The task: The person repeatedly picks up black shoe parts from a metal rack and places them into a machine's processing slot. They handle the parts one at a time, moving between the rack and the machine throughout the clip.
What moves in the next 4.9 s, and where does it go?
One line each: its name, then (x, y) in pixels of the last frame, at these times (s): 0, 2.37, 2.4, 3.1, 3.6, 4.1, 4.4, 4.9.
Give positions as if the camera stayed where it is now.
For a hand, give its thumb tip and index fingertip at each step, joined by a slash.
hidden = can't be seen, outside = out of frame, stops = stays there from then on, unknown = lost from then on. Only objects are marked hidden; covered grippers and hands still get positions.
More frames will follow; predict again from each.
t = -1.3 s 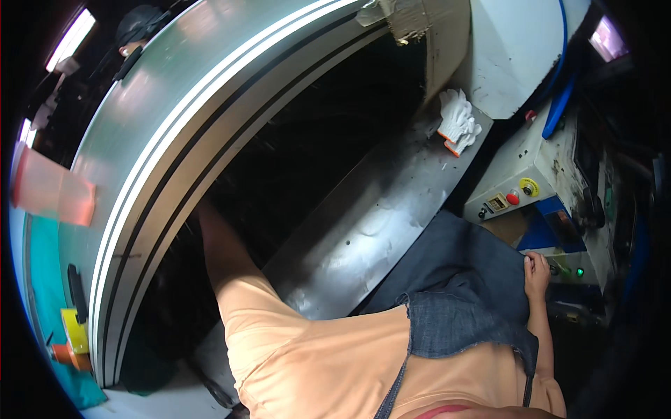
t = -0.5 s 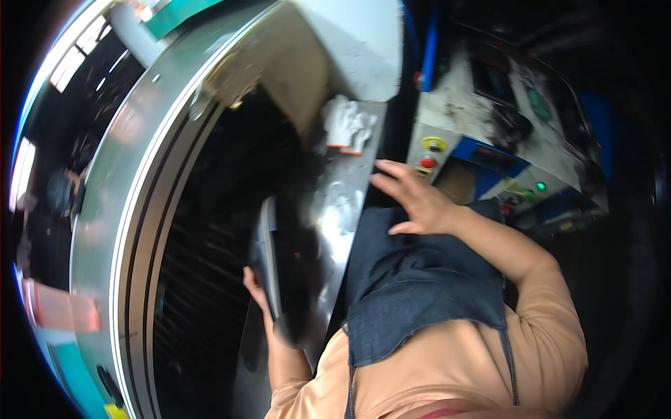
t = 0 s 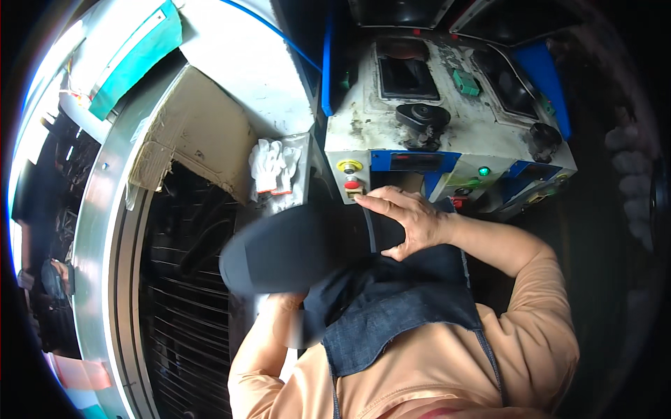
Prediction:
black ankle boot: (294, 249) (408, 60) (408, 60) (408, 60) hidden hidden hidden hidden
black ankle boot: (503, 78) (503, 78) (503, 78) (503, 78) (503, 78) (505, 81) (504, 78) (520, 75)
left hand: (281, 228)/(299, 215) (295, 215)/(288, 218) (295, 212)/(291, 215) (349, 191)/(346, 195) (298, 226)/(293, 233) (295, 231)/(291, 238) (296, 229)/(291, 237) (302, 225)/(295, 233)
right hand: (389, 251)/(358, 201) (444, 89)/(438, 78) (456, 105)/(451, 99) (462, 193)/(462, 193) (529, 114)/(530, 108) (517, 86)/(528, 81) (513, 82)/(519, 67) (553, 97)/(549, 74)

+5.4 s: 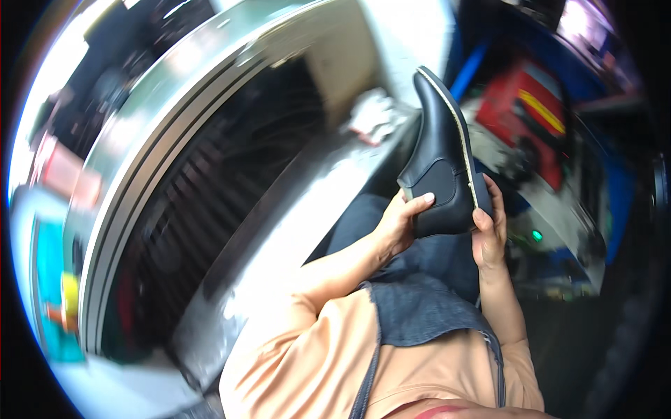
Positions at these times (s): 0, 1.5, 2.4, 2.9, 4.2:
left hand: (428, 196)/(433, 181) (212, 220)/(207, 219) (317, 202)/(309, 205) (318, 202)/(311, 205) (311, 203)/(303, 204)
right hand: (481, 210)/(481, 175) (482, 216)/(478, 212) (477, 229)/(478, 230) (479, 228)/(479, 229) (473, 228)/(474, 230)

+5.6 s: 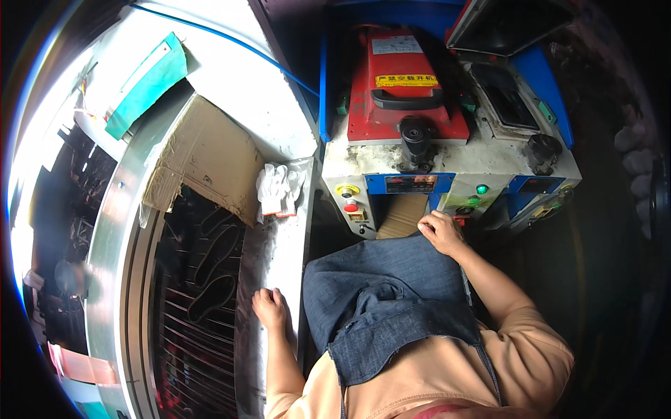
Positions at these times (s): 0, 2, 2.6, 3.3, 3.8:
left hand: (277, 291)/(271, 296) (276, 291)/(272, 296) (277, 291)/(271, 296) (273, 287)/(273, 291) (182, 350)/(179, 356)

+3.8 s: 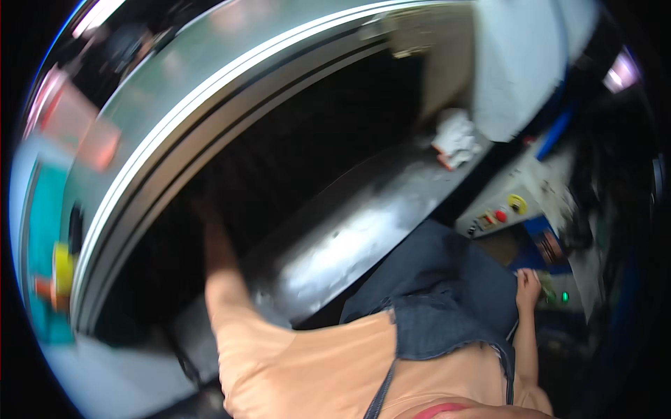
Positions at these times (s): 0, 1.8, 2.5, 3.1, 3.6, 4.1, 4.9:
black ankle boot: hidden (502, 271) (631, 312) (628, 252) (623, 255) (626, 255) (632, 292)
left hand: (210, 180)/(200, 182) (492, 221)/(505, 224) (468, 196)/(459, 196) (418, 193)/(412, 184) (417, 193)/(412, 184) (418, 190)/(412, 180) (537, 304)/(539, 297)
right hand: (522, 272)/(522, 273) (490, 329)/(518, 285) (618, 337)/(618, 321) (619, 260)/(628, 256) (616, 262)/(624, 256) (616, 262)/(630, 256) (557, 350)/(555, 351)

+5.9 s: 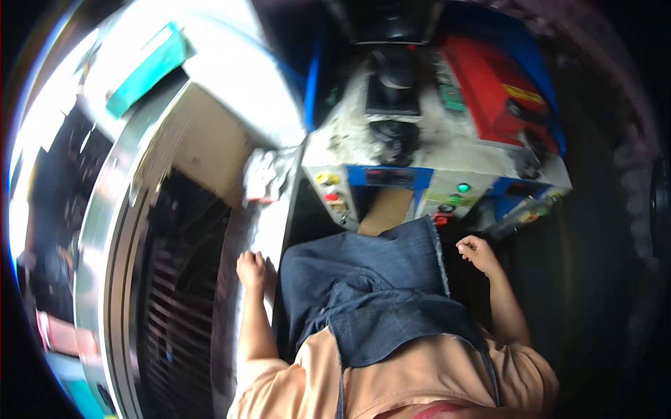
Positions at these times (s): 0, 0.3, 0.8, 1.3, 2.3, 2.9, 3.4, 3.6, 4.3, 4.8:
black ankle boot: (394, 73) (394, 73) (400, 75) (397, 71) (178, 395) hidden hidden hidden hidden hidden
left hand: (261, 253)/(258, 259) (267, 257)/(261, 261) (268, 256)/(264, 261) (271, 249)/(269, 253) (180, 390)/(179, 392) (181, 344)/(178, 343) (272, 256)/(268, 261) (272, 258)/(268, 262) (267, 257)/(263, 261) (266, 256)/(261, 259)
right hand: (460, 247)/(458, 247) (448, 141)/(445, 129) (409, 66)/(419, 57) (442, 67)/(433, 71) (324, 230)/(322, 229) (366, 221)/(363, 217) (390, 234)/(393, 231) (396, 234)/(398, 231) (392, 236)/(396, 234) (390, 235)/(394, 233)

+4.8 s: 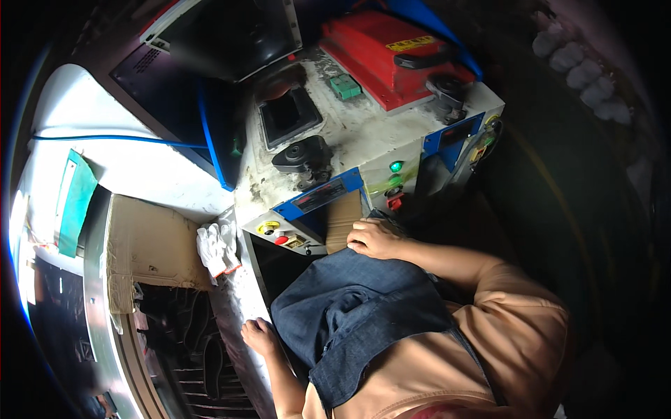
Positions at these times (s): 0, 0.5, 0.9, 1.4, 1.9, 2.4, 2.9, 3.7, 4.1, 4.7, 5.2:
left hand: (258, 320)/(256, 325) (261, 319)/(261, 325) (266, 317)/(263, 321) (263, 314)/(263, 319) (264, 314)/(263, 318) (265, 314)/(263, 318) (265, 314)/(263, 318) (265, 314)/(264, 318) (257, 317)/(259, 322) outside outside
right hand: (350, 246)/(353, 243) (354, 242)/(357, 239) (354, 240)/(355, 237) (355, 235)/(355, 234) (355, 236)/(355, 234) (355, 236)/(355, 233) (355, 236)/(354, 233) (356, 235)/(355, 233) (353, 235)/(352, 232) (359, 223)/(361, 221) (352, 231)/(354, 229)

